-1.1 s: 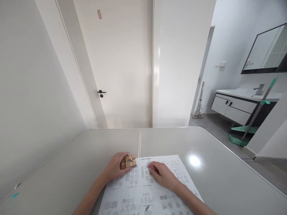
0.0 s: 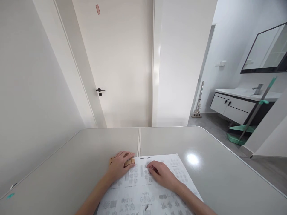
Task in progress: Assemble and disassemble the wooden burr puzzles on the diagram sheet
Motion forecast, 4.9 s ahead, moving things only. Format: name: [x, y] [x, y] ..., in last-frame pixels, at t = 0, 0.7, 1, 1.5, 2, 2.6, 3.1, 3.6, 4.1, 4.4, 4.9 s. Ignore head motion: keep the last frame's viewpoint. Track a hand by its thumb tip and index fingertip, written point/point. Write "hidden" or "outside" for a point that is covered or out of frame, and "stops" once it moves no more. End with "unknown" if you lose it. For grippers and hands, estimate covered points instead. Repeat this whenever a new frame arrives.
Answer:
dark flat wooden piece with closed slot: [111, 161] [111, 161] [111, 161] [111, 161] [113, 166] [113, 169] [111, 170] stops
left hand: [133, 164]/[135, 156] [127, 156]/[127, 148] [125, 154]/[125, 147] [119, 151]/[121, 149] [121, 169]/[120, 152] [122, 171]/[121, 154] [120, 173]/[118, 154] [117, 173]/[115, 157] stops

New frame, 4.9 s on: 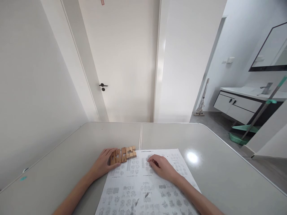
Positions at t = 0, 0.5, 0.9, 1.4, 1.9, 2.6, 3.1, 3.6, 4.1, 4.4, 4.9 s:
dark flat wooden piece with closed slot: [113, 157] [113, 157] [114, 157] [114, 158] [114, 160] [108, 165] [117, 179] [133, 172] [148, 165] [146, 162] [144, 162]
dark flat wooden piece with side notch: [118, 156] [119, 155] [120, 155] [119, 156] [119, 157] [113, 162] [122, 175] [149, 169] [154, 166] stops
dark flat wooden piece with side notch: [124, 155] [124, 154] [124, 154] [124, 154] [124, 155] [118, 159] [129, 174] [156, 169] [160, 168] stops
left hand: [119, 163]/[118, 150] [119, 162]/[118, 150] [119, 162]/[118, 150] [120, 164]/[120, 148] [123, 162]/[123, 148] [117, 167]/[117, 151] [125, 185]/[128, 162] [158, 183]/[156, 159] [154, 173]/[149, 163] [150, 169]/[145, 160] [145, 166]/[142, 158]
right hand: [152, 162]/[149, 164] [152, 161]/[148, 163] [152, 161]/[149, 163] [152, 161]/[149, 163] [152, 162]/[149, 164] [152, 161]/[148, 163] [152, 161]/[148, 163] [156, 155]/[153, 156] [156, 155]/[160, 157] [156, 157]/[158, 158] [157, 155]/[159, 156]

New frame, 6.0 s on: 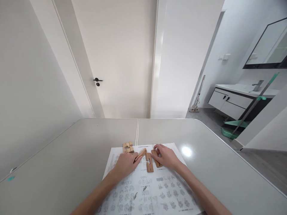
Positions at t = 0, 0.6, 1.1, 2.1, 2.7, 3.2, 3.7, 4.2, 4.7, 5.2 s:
dark flat wooden piece with closed slot: [141, 155] [141, 149] [140, 145] [137, 143] [140, 143] [139, 143] [145, 151] stops
dark flat wooden piece with side notch: [157, 159] [153, 151] [145, 152] [144, 147] [146, 149] [146, 149] [143, 147] stops
left hand: [142, 156]/[135, 164] [140, 150]/[134, 159] [138, 148]/[139, 154] [137, 151]/[138, 144] [136, 151]/[139, 141] [137, 151]/[139, 140] [143, 156]/[144, 149] [141, 155]/[142, 152] stops
right hand: [153, 154]/[155, 151] [153, 151]/[156, 154] [152, 146]/[154, 151] [150, 149]/[155, 155] [148, 151]/[150, 158] [148, 152]/[149, 160] [147, 152]/[148, 158] [146, 154]/[147, 159] stops

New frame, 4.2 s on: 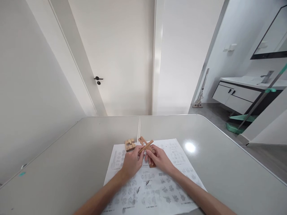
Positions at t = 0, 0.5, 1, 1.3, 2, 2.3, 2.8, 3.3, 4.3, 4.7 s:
dark flat wooden piece with closed slot: [146, 146] [146, 146] [146, 146] [146, 146] [147, 150] [147, 151] [142, 152] [143, 154] [142, 150] [144, 146]
dark flat wooden piece with side notch: [152, 164] [152, 164] [152, 164] [152, 164] [150, 162] [150, 161] [149, 160] [152, 159] [146, 146] [148, 142]
dark flat wooden piece with side notch: [144, 143] [144, 143] [144, 143] [144, 143] [144, 146] [142, 149] [138, 146] stops
left hand: [143, 152]/[144, 149] [142, 151]/[143, 149] [142, 152]/[144, 149] [142, 152]/[144, 149] [142, 148]/[146, 143] [142, 147]/[147, 148] [138, 143]/[144, 148] [141, 144]/[145, 150] [140, 143]/[142, 147] [141, 146]/[142, 145]
right hand: [147, 150]/[148, 155] [146, 150]/[148, 155] [147, 151]/[147, 156] [147, 151]/[147, 156] [150, 150]/[156, 158] [147, 151]/[148, 162] [149, 154]/[152, 152] [153, 158]/[153, 153] [153, 143]/[153, 145] [153, 143]/[153, 145]

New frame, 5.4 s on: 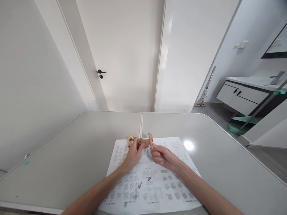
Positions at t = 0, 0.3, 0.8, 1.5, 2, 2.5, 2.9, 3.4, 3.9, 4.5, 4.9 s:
dark flat wooden piece with closed slot: [146, 143] [147, 144] [151, 144] [152, 146] [152, 145] [152, 143] [168, 131] [174, 133] stops
dark flat wooden piece with side notch: [151, 142] [151, 142] [149, 146] [148, 148] [149, 146] [148, 146] [168, 131] [172, 133] stops
dark flat wooden piece with side notch: [141, 142] [142, 142] [144, 142] [146, 144] [146, 143] [148, 143] [167, 132] [173, 133] stops
light notched wooden bar: [128, 140] [128, 140] [128, 140] [128, 140] [128, 140] [128, 140] [128, 140] [130, 140] [133, 142] [144, 157] [142, 154]
light notched wooden bar: [131, 139] [131, 139] [131, 139] [131, 139] [131, 139] [131, 139] [131, 139] [133, 139] [136, 141] [148, 156] [147, 155]
light notched wooden bar: [135, 137] [135, 137] [135, 137] [135, 137] [135, 137] [135, 137] [135, 137] [136, 139] [139, 139] [152, 156] [151, 156]
left hand: [144, 143]/[146, 142] [145, 143]/[146, 141] [143, 142]/[146, 139] [143, 141]/[151, 139] [140, 138]/[148, 135] [140, 138]/[147, 135] [138, 140]/[136, 131] [138, 144]/[135, 133] [142, 145]/[139, 133] [153, 166]/[154, 149] [145, 164]/[145, 151]
right hand: [153, 143]/[156, 152] [153, 144]/[157, 152] [151, 147]/[153, 155] [148, 151]/[149, 159] [150, 150]/[150, 158] [150, 148]/[151, 156] [165, 132]/[164, 137] [171, 130]/[170, 136] [160, 136]/[161, 142] [150, 146]/[152, 150] [149, 153]/[150, 149]

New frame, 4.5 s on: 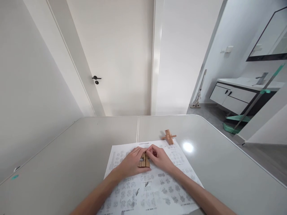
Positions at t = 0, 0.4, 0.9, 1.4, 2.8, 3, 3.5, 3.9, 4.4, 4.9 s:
light notched wooden bar: [140, 162] [139, 160] [140, 156] [143, 153] [143, 153] [144, 150] [140, 145] [140, 144] [141, 147] [143, 146]
light notched wooden bar: [148, 161] [147, 161] [148, 156] [147, 153] [146, 151] [147, 145] [153, 140] [150, 139] [144, 143] [142, 146]
left hand: [151, 171]/[151, 153] [142, 170]/[142, 156] [144, 166]/[143, 152] [144, 162]/[144, 147] [141, 149]/[143, 157] [146, 155]/[146, 158] [140, 146]/[144, 150] [138, 144]/[144, 148] [140, 146]/[146, 151] [141, 149]/[146, 152]
right hand: [147, 151]/[149, 155] [146, 157]/[147, 154] [147, 168]/[149, 154] [145, 164]/[149, 153] [143, 163]/[145, 145] [142, 165]/[144, 147] [152, 143]/[151, 143] [153, 142]/[149, 142] [151, 145]/[145, 141] [149, 150]/[147, 149]

